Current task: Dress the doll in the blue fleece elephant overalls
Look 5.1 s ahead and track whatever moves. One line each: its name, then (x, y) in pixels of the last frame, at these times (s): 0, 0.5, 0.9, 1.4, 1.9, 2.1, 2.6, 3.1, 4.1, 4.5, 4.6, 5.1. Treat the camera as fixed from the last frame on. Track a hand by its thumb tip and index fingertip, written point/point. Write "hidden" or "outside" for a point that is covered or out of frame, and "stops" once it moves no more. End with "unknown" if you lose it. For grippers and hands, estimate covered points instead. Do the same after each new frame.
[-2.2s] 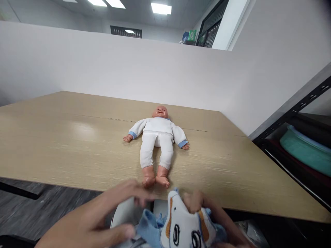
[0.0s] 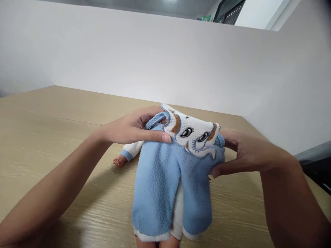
blue fleece elephant overalls: (177, 167) (170, 173) (170, 180) (174, 176) (177, 204) (182, 226) outside (162, 202) (150, 219) (157, 195) (159, 197) (168, 207)
baby doll in white outfit: (163, 155) (163, 155) (163, 155) (163, 155) (163, 155) (163, 155) (163, 155) (163, 155) (158, 165) (160, 158) (160, 157) (165, 160)
left hand: (172, 140)/(175, 131) (159, 164)/(155, 155) (146, 174)/(152, 156) (151, 176)/(153, 166) (160, 220)/(157, 217) outside/(169, 224) (146, 242)/(145, 227) (144, 200)/(141, 193) (136, 223)/(137, 203) (132, 190)/(134, 188) (132, 187)/(134, 186) (148, 186)/(150, 163)
right hand: (211, 176)/(190, 147) (179, 170)/(164, 142) unknown

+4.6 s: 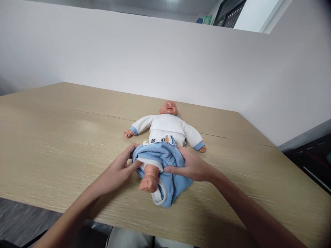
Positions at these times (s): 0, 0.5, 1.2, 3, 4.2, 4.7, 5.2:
blue fleece elephant overalls: (164, 165) (171, 171) (175, 171) (186, 169) (181, 180) (177, 190) (174, 185)
left hand: (144, 157)/(144, 158) (157, 153)/(157, 141) (179, 163)/(183, 159) (178, 171)/(188, 170) (183, 174)/(185, 168) (173, 190)/(178, 169) (174, 185)/(179, 162)
right hand: (165, 169)/(163, 150) (188, 165)/(174, 155) (195, 163)/(182, 158) (216, 166)/(181, 154) (184, 183)/(184, 172) (191, 199)/(193, 194) (185, 193)/(185, 180)

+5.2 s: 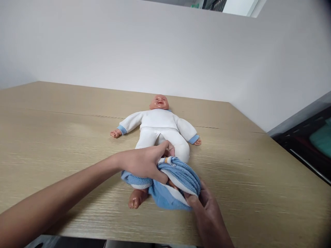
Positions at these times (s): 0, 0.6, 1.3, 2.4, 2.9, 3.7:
blue fleece elephant overalls: (168, 184) (170, 172) (163, 158) (159, 153) (159, 152) (159, 158)
left hand: (167, 185)/(172, 159) (163, 173)/(166, 168) (146, 151)/(146, 148) (147, 122)/(144, 121) (148, 122)/(145, 118) (143, 130)/(142, 136)
right hand: (181, 191)/(180, 176) (183, 186)/(184, 172) (181, 141)/(180, 146) (174, 131)/(175, 134) (174, 130)/(174, 133) (180, 134)/(174, 133)

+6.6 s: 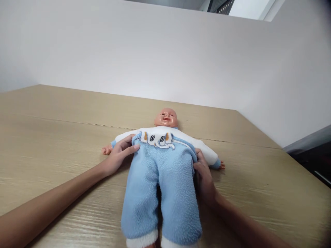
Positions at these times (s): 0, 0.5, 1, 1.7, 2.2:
left hand: (140, 146)/(144, 142) (142, 148)/(142, 151) (143, 141)/(147, 139) (141, 146)/(139, 150) (143, 142)/(145, 140)
right hand: (189, 162)/(189, 157) (192, 157)/(183, 148) (189, 152)/(178, 147) (185, 156)/(185, 161) (186, 150)/(181, 144)

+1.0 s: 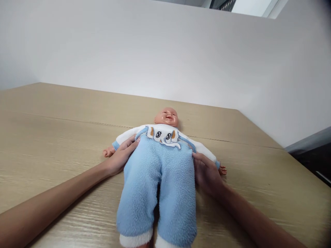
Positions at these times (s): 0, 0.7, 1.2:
left hand: (144, 139)/(148, 137) (142, 145)/(140, 149) (144, 140)/(146, 139)
right hand: (190, 152)/(179, 146) (186, 156)/(186, 160) (187, 150)/(182, 143)

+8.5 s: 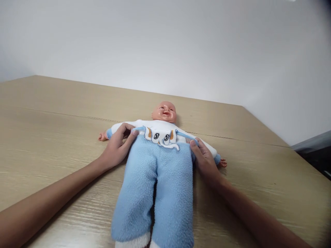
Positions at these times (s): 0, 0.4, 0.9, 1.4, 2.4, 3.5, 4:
blue fleece elephant overalls: (157, 179) (164, 168) (164, 172) (164, 169) (158, 169) stops
baby doll in white outfit: (161, 142) (161, 142) (161, 142) (161, 135) (152, 138) (158, 137) (160, 137)
left hand: (139, 131)/(137, 135) (141, 126)/(141, 127) (139, 127)/(139, 126) (139, 129)/(138, 128) (126, 122)/(126, 126) unknown
right hand: (191, 140)/(188, 148) (178, 123)/(179, 128) (143, 121)/(140, 119) (133, 122)/(131, 121) (137, 120)/(146, 125) (151, 118)/(157, 123) (153, 116)/(157, 121)

